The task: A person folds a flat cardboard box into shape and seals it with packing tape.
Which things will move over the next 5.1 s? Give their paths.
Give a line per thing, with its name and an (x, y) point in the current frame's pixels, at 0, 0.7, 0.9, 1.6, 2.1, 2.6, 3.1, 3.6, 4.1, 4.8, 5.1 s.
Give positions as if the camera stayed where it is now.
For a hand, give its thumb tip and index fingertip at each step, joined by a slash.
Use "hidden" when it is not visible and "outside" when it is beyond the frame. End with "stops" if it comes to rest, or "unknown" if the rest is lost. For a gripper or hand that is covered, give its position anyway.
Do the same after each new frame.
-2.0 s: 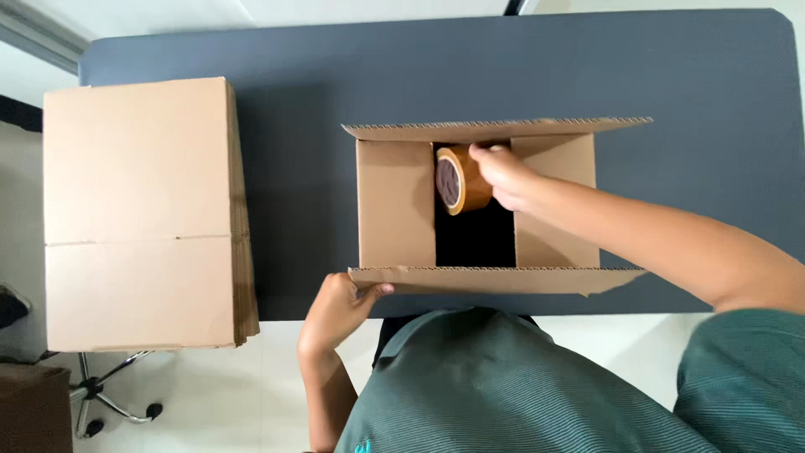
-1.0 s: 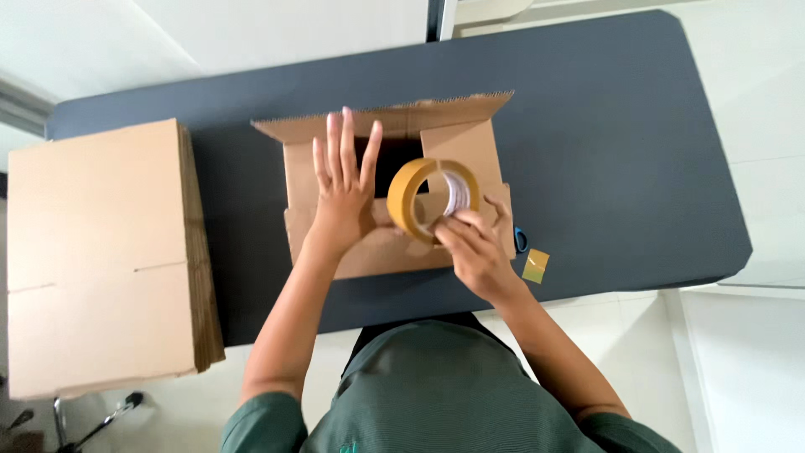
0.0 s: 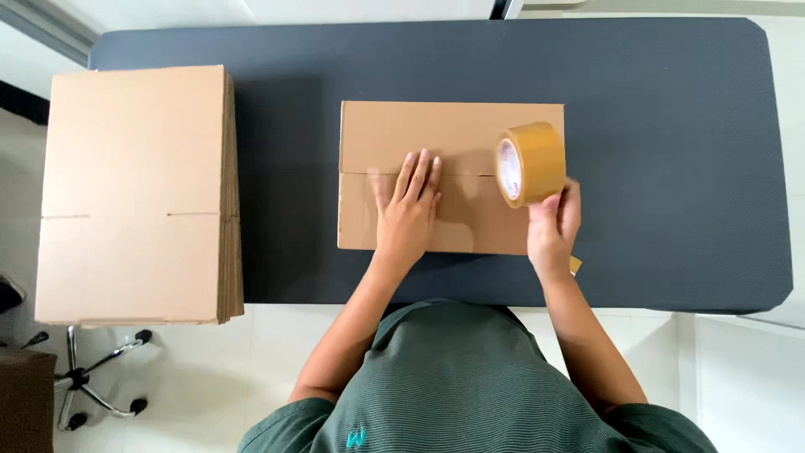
roll of tan packing tape: (531, 165) (483, 146) (422, 164) (404, 165) (396, 169) (397, 172) (396, 173) (398, 173) (399, 174) (395, 175) (392, 175)
left hand: (438, 194)/(441, 160) (390, 185)/(391, 160) (382, 184)/(385, 165) (359, 176)/(373, 171) (358, 180)/(367, 179) (353, 193)/(368, 196) (349, 197)/(365, 198) (350, 199)/(367, 201) (356, 202)/(368, 201) (363, 197)/(371, 199) (351, 191)/(355, 195)
right hand: (560, 198)/(546, 180) (518, 155)/(501, 152) (445, 150)/(449, 162) (418, 136)/(429, 162) (398, 140)/(421, 169) (402, 145)/(423, 171) (399, 147)/(420, 172) (400, 147)/(423, 172) (401, 148)/(422, 172) (396, 150)/(419, 171) (391, 151)/(415, 172)

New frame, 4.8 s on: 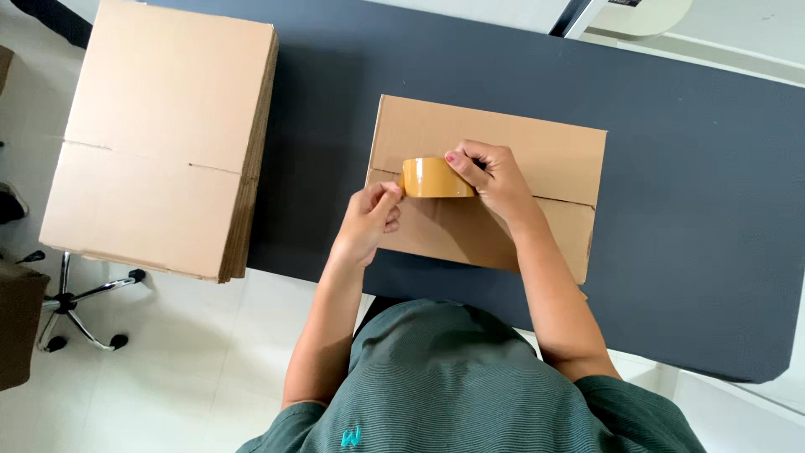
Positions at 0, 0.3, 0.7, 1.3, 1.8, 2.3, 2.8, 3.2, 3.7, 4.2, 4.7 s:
roll of tan packing tape: (438, 177) (435, 178) (433, 184) (428, 175) (399, 168) (422, 167) (422, 168) (422, 172) (423, 174) (414, 170) (414, 169)
left hand: (399, 192)/(407, 196) (390, 184)/(393, 189) (397, 173)/(393, 173) (361, 160)/(369, 161) (352, 151)/(357, 159) (343, 152)/(348, 160) (343, 159)/(348, 166) (352, 166)/(355, 171) (370, 171)/(375, 176) (330, 165)/(322, 139) (367, 189)/(314, 118)
right hand: (447, 154)/(464, 180) (442, 154)/(460, 179) (434, 162)/(453, 184) (418, 149)/(444, 177) (392, 146)/(419, 172) (423, 139)/(428, 153) (418, 139)/(419, 155) (412, 142)/(411, 157) stops

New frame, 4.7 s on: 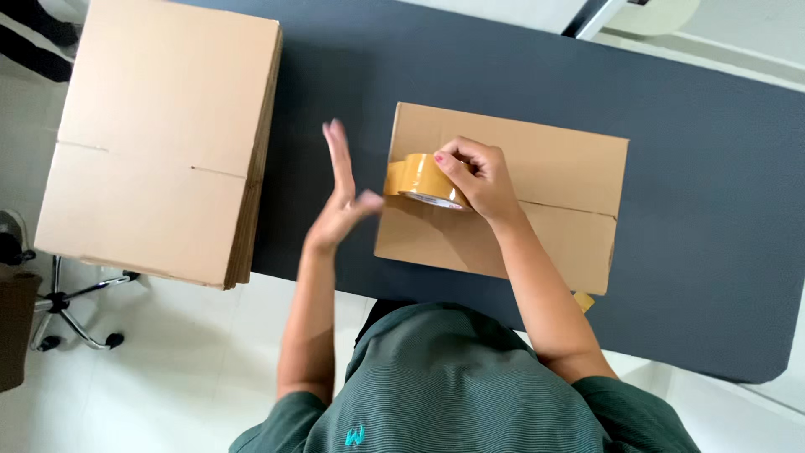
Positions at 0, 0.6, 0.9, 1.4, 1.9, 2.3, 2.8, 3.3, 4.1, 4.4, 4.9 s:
brown cardboard box: (502, 199) (503, 196) (507, 197) (510, 194) (506, 195) (505, 194) (496, 195) (487, 191) (472, 184) (503, 173) (487, 188)
roll of tan packing tape: (436, 181) (533, 190) (631, 216) (679, 211) (667, 218) (651, 215) (640, 217) (635, 211) (649, 159) (678, 62) (694, 158)
left hand: (386, 201)/(330, 125) (425, 226)/(412, 123) (428, 223)/(419, 125) (427, 216)/(431, 133) (426, 224)/(424, 130) (426, 221)/(423, 132) (532, 254)/(500, 181) (656, 287)/(637, 204) (398, 226)/(376, 196) (427, 279)/(392, 247) (374, 242)/(360, 218)
right hand: (436, 155)/(436, 170) (518, 163)/(530, 177) (616, 197)/(626, 214) (645, 189)/(687, 214) (630, 191)/(662, 218) (617, 192)/(647, 218) (608, 188)/(636, 218) (634, 166)/(632, 192) (603, 210)/(580, 204) (647, 160)/(641, 124) (600, 189)/(613, 161)

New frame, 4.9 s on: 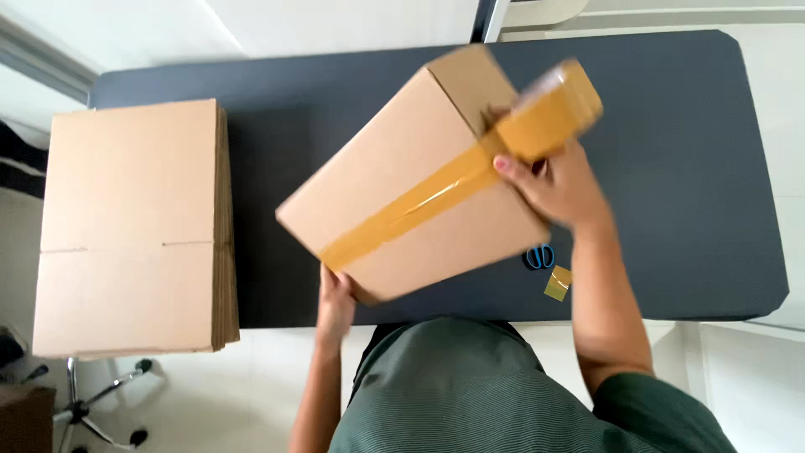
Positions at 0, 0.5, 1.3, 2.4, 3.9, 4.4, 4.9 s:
brown cardboard box: (421, 189) (502, 221) (482, 202) stops
roll of tan packing tape: (553, 109) (430, 208) (401, 194) (435, 198) (434, 196) (447, 193) (447, 190)
blue-handled scissors: (537, 253) hidden hidden hidden hidden (500, 294) (441, 280)
left hand: (341, 267)/(325, 248) (390, 250)/(394, 241) (391, 240)/(360, 191) (443, 252)/(392, 192) (408, 194)/(412, 169) (424, 183)/(432, 188) (421, 178)/(433, 181)
right hand: (487, 157)/(496, 131) (390, 239)/(428, 245) (415, 234)/(428, 253) (459, 190)/(433, 154) (576, 253)/(575, 255) (478, 325)/(496, 296) (414, 301)/(453, 301)

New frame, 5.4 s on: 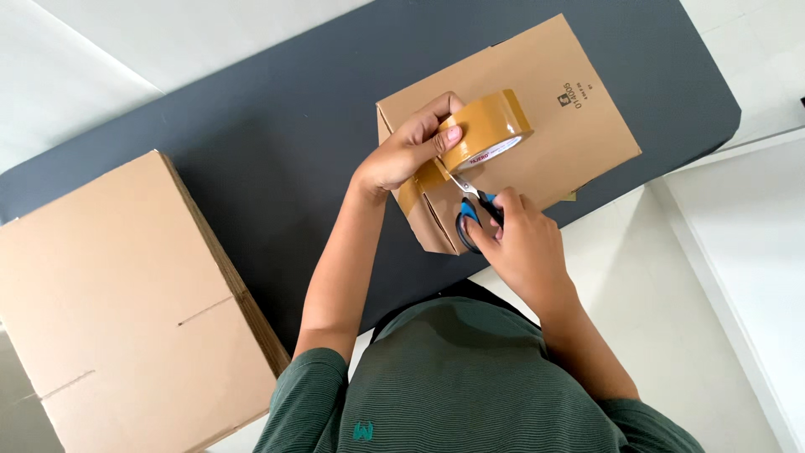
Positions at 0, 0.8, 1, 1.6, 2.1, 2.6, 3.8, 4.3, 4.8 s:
brown cardboard box: (507, 135) (507, 135) (507, 135) (507, 135) (507, 135) (507, 135) (500, 134) (467, 139) (468, 166)
roll of tan packing tape: (484, 131) (485, 138) (486, 132) (332, 184) (341, 253) (349, 259) (348, 252) stops
blue-handled scissors: (473, 203) (473, 206) (475, 203) (380, 267) stops
left hand: (465, 136)/(470, 135) (465, 141)/(469, 138) (463, 137)/(466, 135) (309, 212)/(312, 203) (310, 259)/(323, 258) (329, 269)/(342, 261) (473, 198)/(413, 161) (549, 206)/(481, 143) (399, 242)/(377, 220)
right hand: (465, 221)/(498, 214) (477, 223)/(495, 217) (477, 218)/(496, 213) (391, 291)/(404, 268) (397, 268)/(397, 255) (380, 291)/(367, 282) (450, 196)/(456, 128) (582, 138)/(577, 130) (432, 280)/(419, 259)

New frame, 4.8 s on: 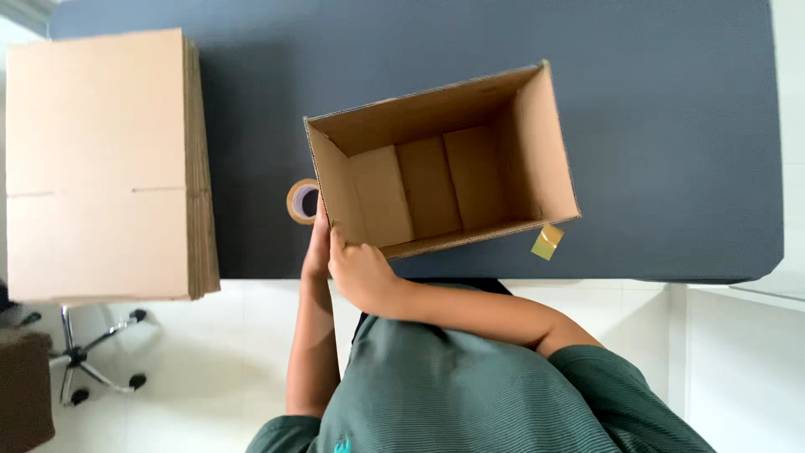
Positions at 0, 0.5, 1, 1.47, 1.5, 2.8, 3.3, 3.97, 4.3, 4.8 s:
brown cardboard box: (440, 170) (443, 201) (443, 199) (441, 200) (441, 201) (436, 210) (435, 205) (434, 182) stops
left hand: (329, 208)/(329, 180) (332, 208)/(324, 146) (338, 199)/(323, 134) (345, 207)/(333, 139) (347, 208)/(335, 140) (401, 233)/(390, 175) (325, 269)/(369, 225) (360, 217)/(323, 189) (360, 214)/(334, 187) (404, 125)/(391, 67)
right hand: (340, 257)/(338, 232) (371, 222)/(368, 194) (547, 200)/(564, 159) (537, 199)/(558, 150) (537, 199)/(557, 150) (483, 191)/(479, 176) (495, 187)/(490, 177) (528, 147)/(509, 143) (463, 207)/(471, 185) (413, 257)/(425, 201)

